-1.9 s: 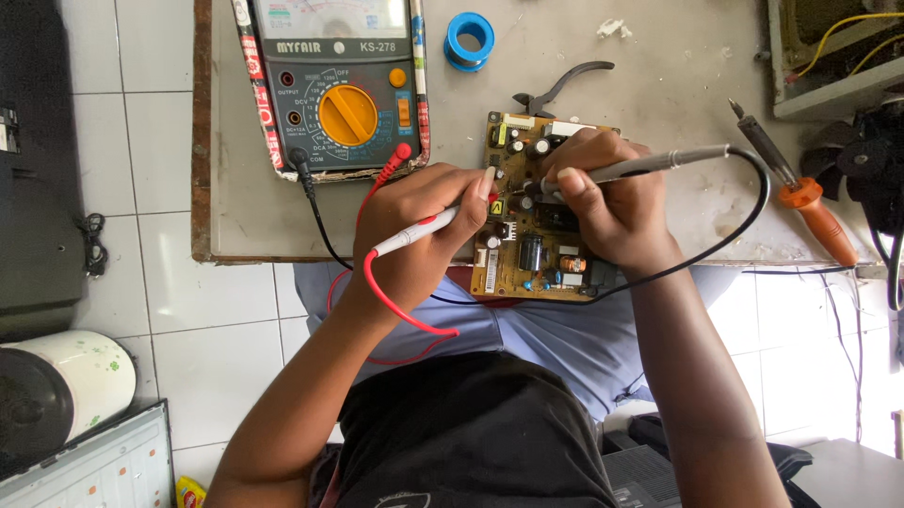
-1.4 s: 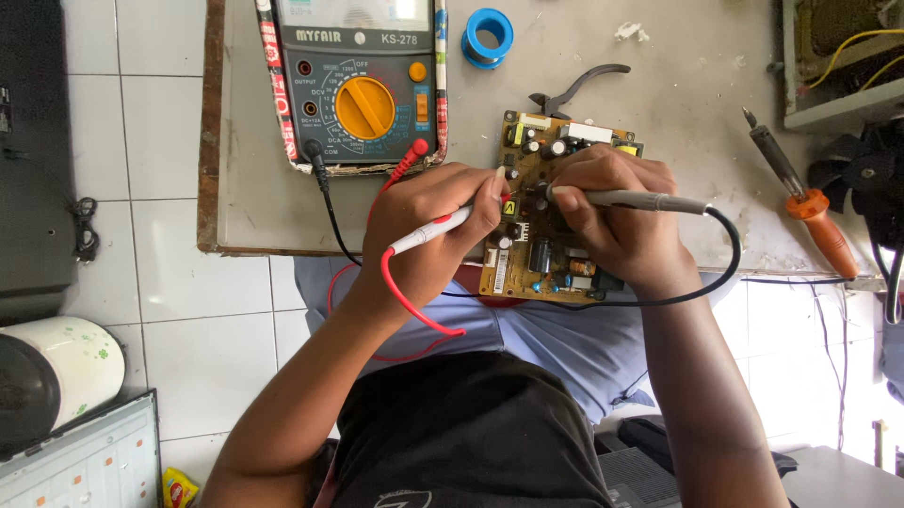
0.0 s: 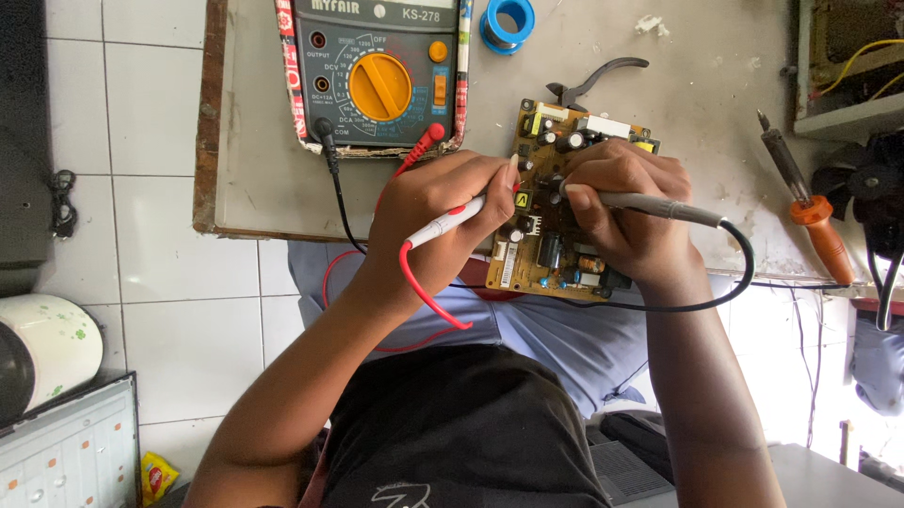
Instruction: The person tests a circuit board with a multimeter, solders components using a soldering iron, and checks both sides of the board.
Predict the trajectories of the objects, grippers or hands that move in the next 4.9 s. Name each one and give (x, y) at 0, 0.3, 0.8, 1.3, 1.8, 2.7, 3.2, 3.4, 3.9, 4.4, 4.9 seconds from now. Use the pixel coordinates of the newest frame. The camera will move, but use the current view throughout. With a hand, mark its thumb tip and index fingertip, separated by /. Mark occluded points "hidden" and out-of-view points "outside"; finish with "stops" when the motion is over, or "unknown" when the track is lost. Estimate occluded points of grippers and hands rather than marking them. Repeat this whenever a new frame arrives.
red and white multimeter probe: (452, 219) (455, 217) (463, 224) (463, 226) (453, 225) (452, 217) (455, 221) (455, 222) (456, 222) (447, 217) (502, 217)
black and grey multimeter probe: (647, 205) (657, 194) (646, 203) (641, 211) (716, 162) (701, 163) (683, 162) (677, 163) (668, 164) (765, 155) (735, 205)
left hand: (512, 175)/(518, 185) (514, 178)/(515, 187) (521, 183)/(516, 189) (520, 181)/(515, 185) (520, 193)/(517, 200) (517, 188)/(520, 199) (520, 190)/(521, 197) (519, 191)/(520, 196) (520, 191)/(521, 198) (516, 179)/(523, 184) (560, 163)/(556, 174)
right hand: (567, 183)/(574, 190) (578, 179)/(581, 188) (569, 184)/(579, 198) (566, 188)/(576, 198) (664, 160)/(632, 159) (647, 156)/(619, 162) (614, 151)/(601, 165) (607, 151)/(597, 165) (600, 149)/(594, 168) (746, 138)/(711, 137) (691, 184)/(666, 183)

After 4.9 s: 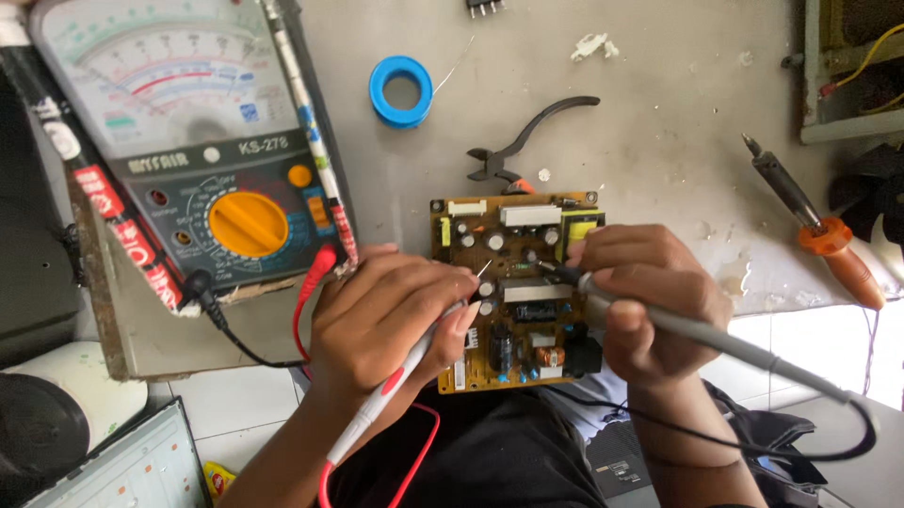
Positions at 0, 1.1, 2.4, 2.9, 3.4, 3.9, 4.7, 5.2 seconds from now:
red and white multimeter probe: (398, 375) (416, 328) (412, 335) (481, 367) (532, 377) (531, 385) (519, 400) (522, 390)
black and grey multimeter probe: (685, 327) (620, 340) (620, 345) (666, 352) (639, 373) (607, 372) (621, 361) (625, 367)
left hand: (462, 299)/(470, 293) (469, 272)/(481, 270) (470, 275)/(479, 269) (517, 307)/(526, 293) (573, 304)/(550, 283) (563, 295)/(550, 283) stops
right hand: (627, 306)/(609, 281) (577, 327)/(570, 298) (567, 325)/(568, 295) (648, 342)/(640, 311) (602, 354)/(608, 316) (574, 334)/(582, 308) (587, 324)/(583, 303) (591, 335)/(589, 308)

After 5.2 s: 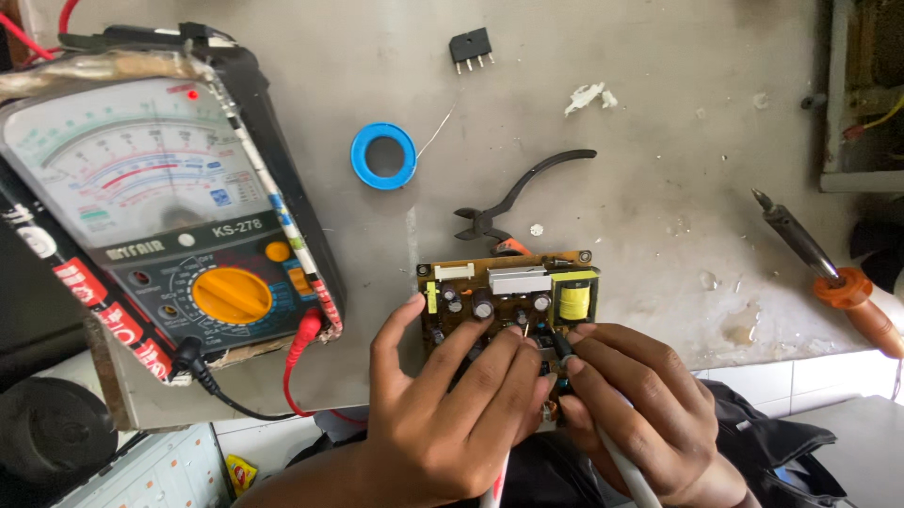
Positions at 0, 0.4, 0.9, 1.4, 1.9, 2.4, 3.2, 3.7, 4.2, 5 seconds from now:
red and white multimeter probe: (497, 480) (543, 384) (561, 361) (570, 346) (554, 421) (531, 400) (573, 371) (549, 380) (505, 455) (507, 452)
black and grey multimeter probe: (610, 444) (732, 447) (676, 449) (731, 454) (835, 390) (653, 484) (638, 485) (636, 491) (623, 487) (644, 461)
left hand: (543, 378)/(533, 354) (540, 449)/(549, 392) (581, 383)/(570, 363) (606, 388)/(581, 358) (610, 347)/(573, 339) (612, 334)/(570, 358) (626, 330)/(568, 348) (614, 340)/(568, 368) (580, 369)/(551, 367) (589, 385)/(557, 365)
right hand: (576, 407)/(576, 375) (719, 431)/(700, 398) (651, 436)/(642, 393) (708, 420)/(694, 396) (842, 389)/(792, 357) (593, 426)/(605, 397) (589, 401)/(581, 390) (579, 416)/(579, 388) (577, 415)/(587, 391) (602, 417)/(606, 379)

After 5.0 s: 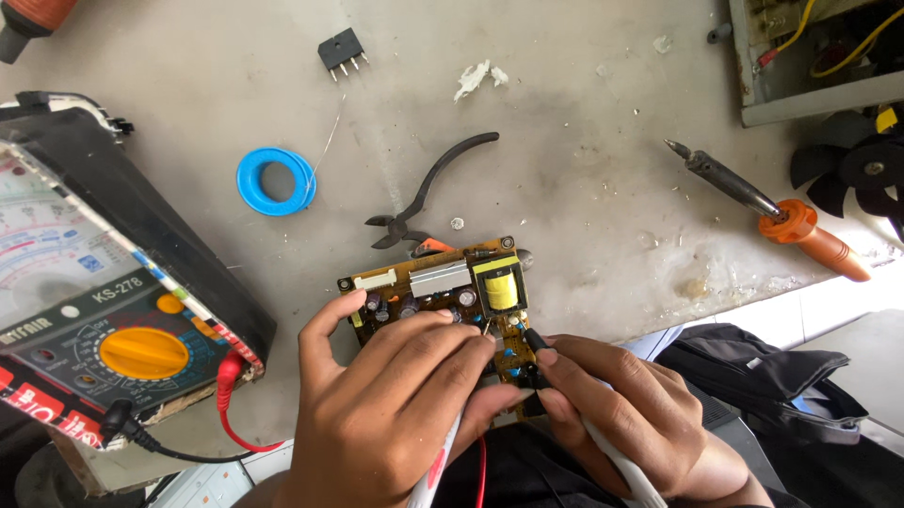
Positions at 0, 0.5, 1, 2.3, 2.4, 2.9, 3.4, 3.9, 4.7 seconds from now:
red and white multimeter probe: (439, 456) (452, 489) (448, 488) outside outside (344, 507) (352, 498) outside (388, 492)
black and grey multimeter probe: (596, 435) (613, 396) (646, 375) (664, 394) (657, 392) (650, 394) (561, 433) (594, 380) (560, 489)
brown circuit board: (446, 341) (446, 341) (446, 341) (458, 406) (456, 409) (445, 408) (495, 405) (485, 367) (460, 335)
black and orange cutting pliers: (417, 207) (417, 207) (417, 207) (417, 207) (417, 207) (417, 207) (417, 207) (341, 224) (321, 237)
left hand: (516, 371)/(486, 354) (511, 360)/(478, 355) (492, 346)/(468, 358) (356, 496)/(367, 389) (350, 475)/(358, 387) (398, 437)/(394, 406) (395, 440)/(398, 418) (404, 474)/(404, 468) (440, 445)/(441, 415)
right hand: (552, 396)/(549, 357) (565, 346)/(554, 339) (610, 342)/(574, 334) (644, 377)/(604, 311) (634, 371)/(598, 312) (598, 393)/(601, 350) (521, 445)/(531, 445) (582, 390)/(564, 375) (534, 485)/(503, 406)

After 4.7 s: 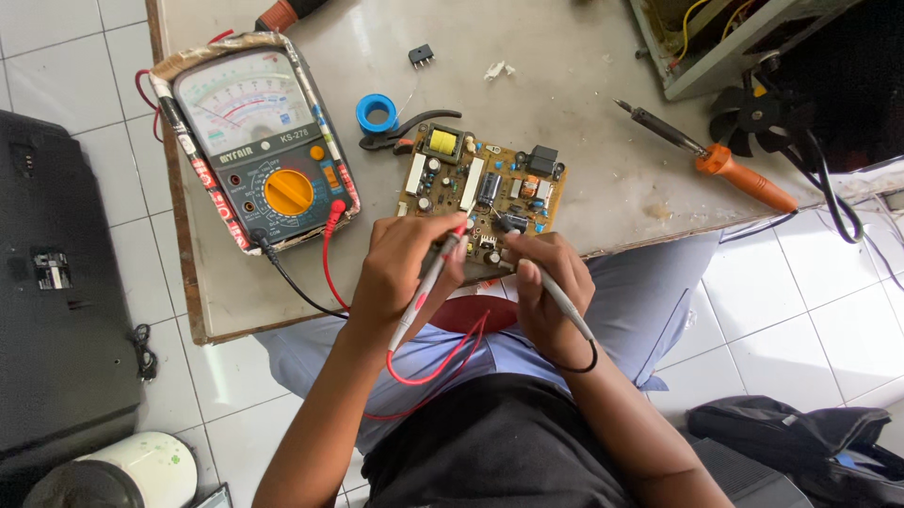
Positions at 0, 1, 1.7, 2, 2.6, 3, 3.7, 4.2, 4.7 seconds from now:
red and white multimeter probe: (428, 285) (433, 266) (435, 262) (438, 259) (426, 280) (420, 281) (245, 236) (263, 236) (266, 236)
black and grey multimeter probe: (551, 286) (575, 250) (577, 239) (584, 237) (596, 249) (580, 275) stops
left hand: (465, 247)/(467, 220) (469, 224)/(472, 219) (470, 222)/(472, 216) (472, 223)/(473, 217) (473, 235)/(479, 220) (476, 238)/(487, 217) (256, 195)/(291, 184) (288, 201)/(277, 194) (292, 202)/(283, 194)
right hand: (530, 266)/(509, 236) (553, 232)/(518, 226) (558, 221)/(519, 218) (564, 219)/(525, 218) (583, 233)/(535, 221) (556, 255)/(521, 237) (576, 261)/(548, 233) (576, 261)/(542, 231) (575, 261)/(541, 230)

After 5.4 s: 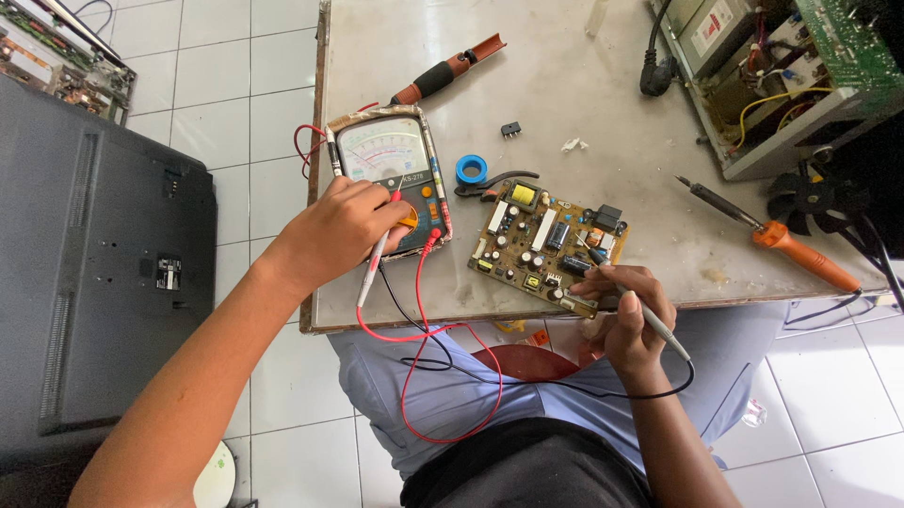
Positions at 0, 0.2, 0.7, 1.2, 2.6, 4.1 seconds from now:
red and white multimeter probe: (379, 250) (379, 255) (381, 260) (450, 317) (497, 263) (488, 267)
black and grey multimeter probe: (644, 309) (644, 312) (644, 313) (656, 302) (650, 276) (645, 274)
left hand: (402, 224)/(398, 219) (402, 224)/(398, 221) (403, 223)/(399, 217) (483, 276)/(492, 243) (545, 252)/(550, 245) (541, 253)/(545, 244)
right hand: (633, 299)/(603, 272) (634, 299)/(603, 273) (633, 299)/(603, 273) (646, 291)/(615, 264) (630, 260)/(601, 259) (619, 264)/(600, 258)

